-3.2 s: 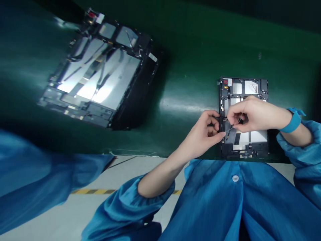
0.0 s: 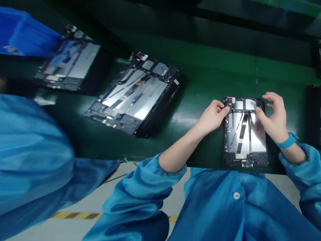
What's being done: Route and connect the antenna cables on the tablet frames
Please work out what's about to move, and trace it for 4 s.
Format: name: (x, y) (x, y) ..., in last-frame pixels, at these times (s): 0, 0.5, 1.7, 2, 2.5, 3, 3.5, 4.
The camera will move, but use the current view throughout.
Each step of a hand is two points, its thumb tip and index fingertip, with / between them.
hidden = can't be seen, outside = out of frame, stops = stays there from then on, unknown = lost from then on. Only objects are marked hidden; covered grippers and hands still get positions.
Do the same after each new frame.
black tablet frame with silver panel: (245, 133) (212, 112) (133, 93) stops
black tablet frame with silver panel: hidden hidden (309, 55) (298, 53) (245, 126) (239, 124) (240, 131) (242, 130)
left hand: (226, 111)/(224, 110) (195, 106)/(192, 84) (225, 119)/(228, 118) (225, 117)/(227, 116) (227, 129)/(226, 130) (226, 126)/(223, 126) (216, 130)/(215, 125) (224, 114)/(224, 114)
right hand: (257, 110)/(260, 99) (237, 128)/(241, 108) (319, 54)/(313, 60) (295, 57)/(293, 61) (240, 164)/(235, 172) (235, 92)/(240, 96) (242, 105)/(238, 106) (240, 117)/(239, 119)

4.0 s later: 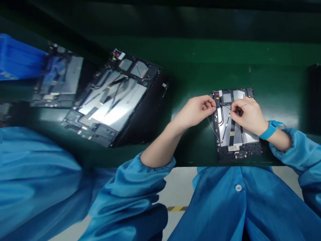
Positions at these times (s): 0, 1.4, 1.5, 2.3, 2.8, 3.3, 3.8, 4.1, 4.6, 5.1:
left hand: (215, 109)/(215, 109) (218, 100)/(220, 100) (221, 105)/(220, 107) (240, 105)/(241, 106) (243, 103)/(243, 105) (249, 102)/(251, 103) (247, 98)/(247, 101) (247, 98)/(248, 102) (234, 95)/(236, 87) (212, 129)/(216, 130)
right hand: (234, 111)/(232, 114) (247, 98)/(246, 96) (248, 98)/(244, 98) (253, 104)/(256, 103) (256, 104)/(259, 103) (256, 100)/(263, 97) (250, 102)/(254, 97) (250, 103)/(255, 97) (252, 98)/(256, 91) (219, 135)/(217, 135)

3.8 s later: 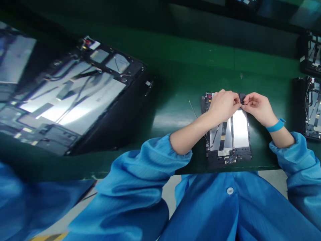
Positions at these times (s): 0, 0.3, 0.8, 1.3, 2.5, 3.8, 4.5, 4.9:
left hand: (237, 104)/(237, 107) (238, 103)/(238, 107) (225, 100)/(228, 92) (201, 134)/(205, 135) (207, 132)/(201, 118) (204, 124)/(200, 113) (211, 108)/(199, 105) (209, 105)/(202, 106)
right hand: (241, 108)/(244, 103) (240, 109)/(246, 103) (242, 104)/(247, 97) (208, 140)/(206, 140) (210, 119)/(206, 125) (210, 108)/(206, 110) (215, 106)/(209, 104) (238, 110)/(237, 100)

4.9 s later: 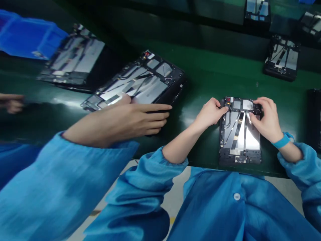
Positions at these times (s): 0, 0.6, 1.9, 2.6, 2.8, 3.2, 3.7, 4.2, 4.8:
black tablet frame with silver panel: (241, 131) (232, 127) (140, 94) stops
black tablet frame with silver panel: (283, 57) (283, 57) (237, 99) (240, 130) (240, 132) (242, 133) (241, 131) stops
left hand: (226, 108)/(220, 108) (225, 113)/(218, 97) (129, 77)/(122, 62) (212, 119)/(212, 121) (203, 122)/(201, 117) (220, 114)/(218, 111) (220, 115)/(217, 111) (220, 116)/(217, 110) (217, 115)/(216, 112)
right hand: (252, 114)/(252, 105) (252, 112)/(253, 107) (257, 120)/(259, 118) (233, 96)/(238, 98) (239, 98)/(236, 100) (240, 116)/(236, 114) (240, 119)/(237, 117) stops

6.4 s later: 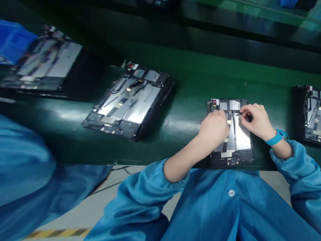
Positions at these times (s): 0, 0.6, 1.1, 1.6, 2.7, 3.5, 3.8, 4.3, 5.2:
left hand: (220, 123)/(221, 119) (228, 116)/(229, 114) (238, 112)/(240, 114) (239, 111)/(241, 114) (240, 108)/(240, 111) (207, 126)/(209, 127) (207, 126)/(208, 128) (212, 127)/(211, 126) (212, 143)/(206, 138)
right hand: (244, 117)/(239, 114) (246, 114)/(250, 110) (246, 115)/(253, 111) (247, 113)/(255, 110) (243, 113)/(247, 107) (213, 127)/(210, 125) (213, 128)/(212, 129) (216, 134)/(215, 135) (214, 123)/(212, 127)

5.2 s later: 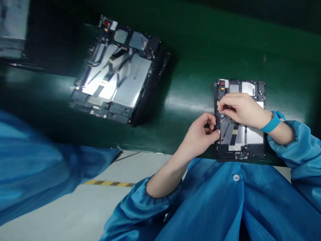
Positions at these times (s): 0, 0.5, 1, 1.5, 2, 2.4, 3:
left hand: (220, 133)/(213, 127) (219, 131)/(211, 127) (219, 122)/(211, 120) (217, 116)/(211, 112) (217, 115)/(210, 108) (217, 106)/(209, 96) (221, 99)/(212, 95)
right hand: (223, 109)/(220, 114) (223, 108)/(219, 113) (222, 106)/(220, 112) (221, 100)/(218, 102) (222, 101)/(218, 102) (225, 93)/(220, 90) (229, 94)/(224, 92)

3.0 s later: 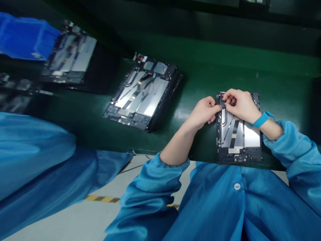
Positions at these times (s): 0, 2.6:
black tablet frame with silver panel: (239, 127) (144, 80)
left hand: (221, 109)/(213, 105) (234, 98)/(238, 96)
right hand: (228, 104)/(224, 102) (317, 46)/(309, 51)

